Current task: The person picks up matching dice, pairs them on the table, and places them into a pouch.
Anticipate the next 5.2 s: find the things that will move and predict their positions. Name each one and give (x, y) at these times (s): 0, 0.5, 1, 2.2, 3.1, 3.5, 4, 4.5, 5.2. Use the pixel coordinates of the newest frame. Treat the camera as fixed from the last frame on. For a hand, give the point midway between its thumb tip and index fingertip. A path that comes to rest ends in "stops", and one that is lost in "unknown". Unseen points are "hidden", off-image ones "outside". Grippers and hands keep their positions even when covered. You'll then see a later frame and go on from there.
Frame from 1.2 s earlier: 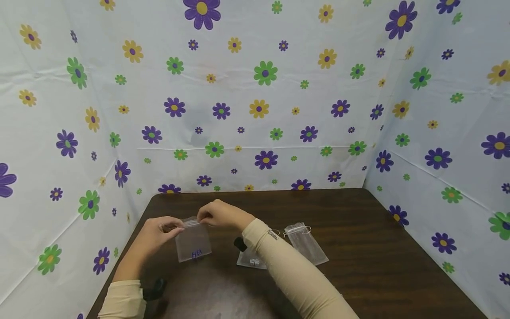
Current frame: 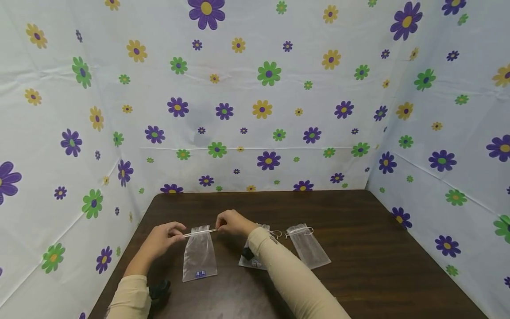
sheer white drawstring pouch: (308, 246) (308, 246) (308, 246) (312, 253) (292, 254) (275, 256) (261, 257) (243, 251) (230, 234)
left hand: (182, 237) (181, 237) (181, 229) (227, 229) (246, 231) (257, 233) (246, 240) (231, 234) (219, 223)
right hand: (216, 233) (216, 233) (228, 218) (305, 234) (285, 229) (265, 229) (255, 230) (247, 232) (239, 220)

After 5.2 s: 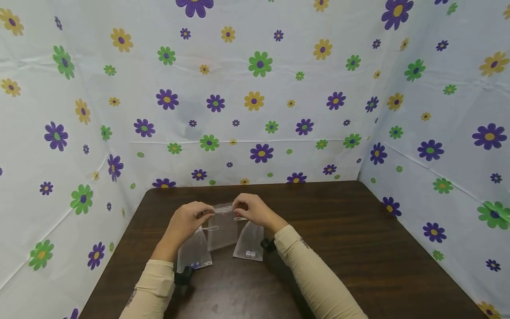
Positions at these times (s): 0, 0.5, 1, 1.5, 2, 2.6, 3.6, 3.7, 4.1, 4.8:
sheer white drawstring pouch: (222, 227) (223, 233) (222, 240) stops
left hand: (212, 217) (213, 234) (213, 241) stops
right hand: (232, 213) (236, 233) (233, 238) (232, 235) (237, 236) (236, 232) (235, 217) (236, 217) (244, 214) (231, 209)

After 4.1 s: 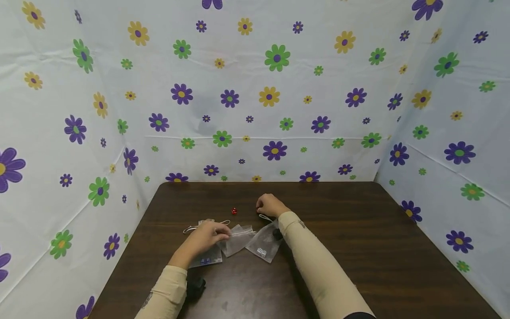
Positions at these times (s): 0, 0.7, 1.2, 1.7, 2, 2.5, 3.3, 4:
red die: (234, 211) (234, 211) (233, 210) (234, 211) (240, 206) (262, 203) (265, 209) hidden
right hand: (256, 212) (243, 206) (231, 213) (233, 215) (238, 209) (261, 204) (263, 213) (258, 213)

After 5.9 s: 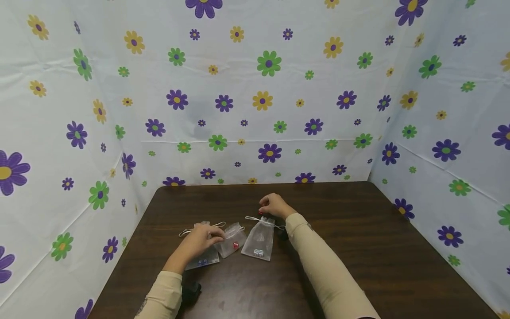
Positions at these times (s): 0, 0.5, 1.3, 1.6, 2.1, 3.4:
sheer white drawstring pouch: (230, 240) (230, 240) (231, 240) (231, 241) (231, 241) (224, 225)
red die: (261, 210) (261, 210) (262, 211) (252, 202) (226, 219) (226, 239)
red die: (236, 245) (236, 246) (236, 245) (236, 246) (235, 246) (231, 236)
left hand: (223, 242) (223, 243) (223, 243) (222, 243) (222, 243) (209, 214)
right hand: (258, 208) (259, 213) (259, 213) (250, 207) (224, 225) (237, 213)

